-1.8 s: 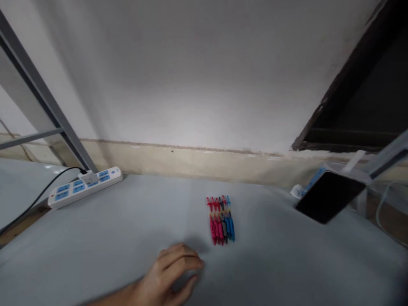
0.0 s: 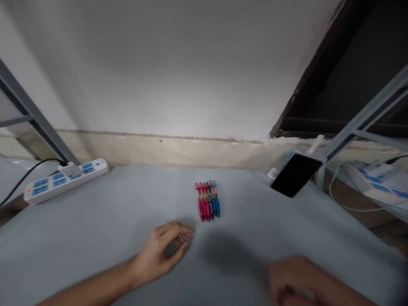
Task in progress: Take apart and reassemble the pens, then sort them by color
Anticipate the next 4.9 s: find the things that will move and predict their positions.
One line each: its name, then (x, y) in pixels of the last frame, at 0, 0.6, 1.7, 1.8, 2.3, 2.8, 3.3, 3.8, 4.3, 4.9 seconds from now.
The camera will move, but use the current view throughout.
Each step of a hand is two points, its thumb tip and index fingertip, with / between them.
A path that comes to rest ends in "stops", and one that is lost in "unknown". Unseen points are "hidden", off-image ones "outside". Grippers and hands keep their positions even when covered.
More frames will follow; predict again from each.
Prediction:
red retractable pen: (200, 201) (204, 198) (206, 194) (205, 207) (197, 227) (195, 217) (197, 221) (197, 218) (197, 217) (197, 213)
left hand: (185, 242)/(195, 236) (210, 217)/(212, 205) (192, 227)/(194, 220) (191, 218)/(192, 213) (191, 212)/(189, 214) (188, 209)/(184, 210) (187, 208)/(188, 214) (185, 211)/(186, 219) (190, 217)/(189, 216) (186, 214)/(187, 215)
right hand: (254, 272)/(250, 274) (211, 217)/(208, 200) (211, 218)/(204, 214) (221, 233)/(209, 227) unknown

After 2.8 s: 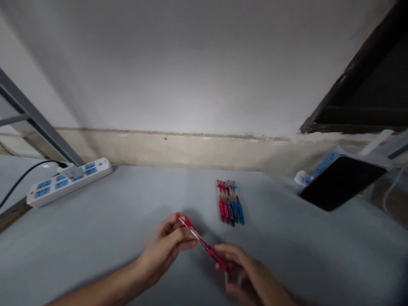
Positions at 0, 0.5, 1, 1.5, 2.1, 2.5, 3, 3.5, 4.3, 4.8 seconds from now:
red retractable pen: (204, 244) (206, 246) (206, 244) (206, 241) (207, 236) (207, 236) (209, 237) (214, 233) (208, 242) (208, 241)
left hand: (194, 228)/(189, 227) (193, 226)/(195, 231) (191, 228)/(192, 237) (197, 237)/(196, 233) (193, 232)/(194, 231) (192, 232)/(193, 230) (187, 229)/(186, 237) (180, 222)/(180, 231) (191, 237)/(189, 243) (191, 235)/(189, 243)
right hand: (225, 280)/(216, 257) (217, 259)/(216, 282) (238, 271)/(216, 258) (225, 245)/(228, 267) (228, 239)/(228, 250) (230, 233)/(237, 257) (232, 244)/(241, 252) (247, 240)/(257, 246) (234, 243)/(229, 245) (232, 242)/(234, 263)

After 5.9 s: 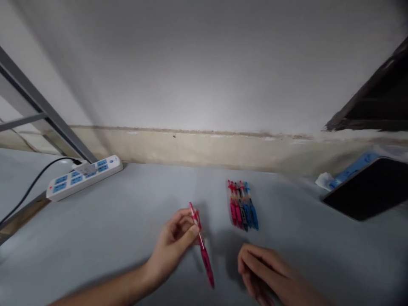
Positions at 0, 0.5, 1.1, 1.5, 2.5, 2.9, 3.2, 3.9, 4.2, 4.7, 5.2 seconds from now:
red retractable pen: (202, 244) (205, 255) (204, 256) (204, 251) (217, 210) (220, 207) stops
red retractable pen: (233, 203) (233, 203) (233, 203) (233, 203) (233, 203) (231, 202) (238, 212) (239, 245) (235, 244) (222, 251) (221, 246)
left hand: (201, 225)/(198, 215) (206, 231)/(199, 212) (205, 229)/(198, 212) (205, 229)/(196, 211) (219, 198)/(218, 185) (216, 198)/(217, 183) (211, 230)/(211, 216) (208, 244)/(205, 223) (206, 244)/(206, 236) (207, 249)/(201, 245) (204, 245)/(200, 240)
right hand: (237, 248)/(242, 274) (235, 256)/(243, 278) (234, 257)/(242, 275) (233, 256)/(240, 272) (242, 248)/(234, 249) (234, 229)/(229, 229) (250, 244)/(234, 237) (283, 247)/(301, 260) (276, 247)/(290, 259) (245, 252)/(240, 276) (246, 260)/(237, 252)

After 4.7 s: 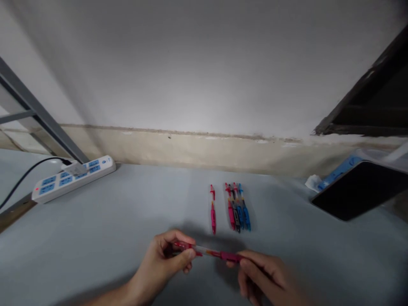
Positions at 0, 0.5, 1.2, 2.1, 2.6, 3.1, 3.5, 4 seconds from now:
red retractable pen: (214, 253) (214, 248) (214, 254) (220, 248) (220, 247) (214, 259) (212, 253) (212, 255)
left hand: (199, 251)/(193, 247) (197, 247)/(193, 243) (199, 253)/(194, 247) (187, 242)/(185, 240) (186, 240)/(184, 236) (197, 257)/(190, 253) stops
right hand: (236, 254)/(231, 278) (237, 262)/(229, 254) (239, 249)/(241, 274) (255, 252)/(258, 260) (258, 255)/(262, 262) (237, 265)/(233, 273) (240, 257)/(231, 254) (240, 259)/(238, 275)

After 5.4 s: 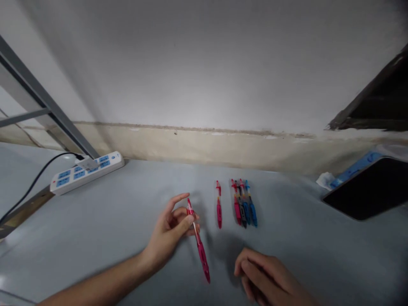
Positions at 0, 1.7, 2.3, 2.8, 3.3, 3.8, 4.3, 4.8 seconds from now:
red retractable pen: (198, 240) (199, 248) (212, 207) (214, 202) stops
red retractable pen: (237, 202) (237, 202) (237, 202) (236, 202) (256, 228) (230, 243) (223, 248) (222, 251)
left hand: (194, 214)/(191, 200) (197, 218)/(192, 209) (222, 194)/(213, 181) (214, 200)/(209, 190) (204, 237)/(202, 225) (208, 237)/(205, 235) (207, 246)/(205, 244) (205, 246)/(204, 243)

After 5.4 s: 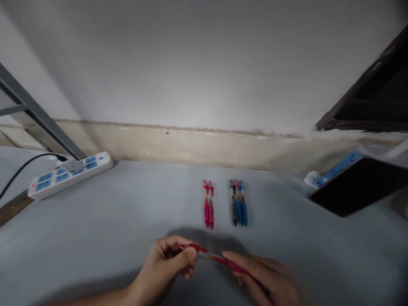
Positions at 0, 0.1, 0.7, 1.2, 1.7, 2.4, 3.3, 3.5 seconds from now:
red retractable pen: (215, 258) (217, 257) (215, 246) (213, 245) (214, 245) (217, 242) (212, 248) (213, 253)
left hand: (198, 247)/(197, 253) (197, 247)/(197, 248) (193, 241)/(194, 238) (192, 239)/(193, 238) (191, 240)/(192, 238) (185, 233)/(184, 239) (191, 242)/(189, 249) (194, 248)/(191, 251)
right hand: (237, 274)/(220, 258) (235, 271)/(222, 251) (237, 250)/(238, 261) (241, 244)/(249, 269) (242, 238)/(240, 257) (250, 245)/(258, 256) (240, 252)/(239, 255) unknown

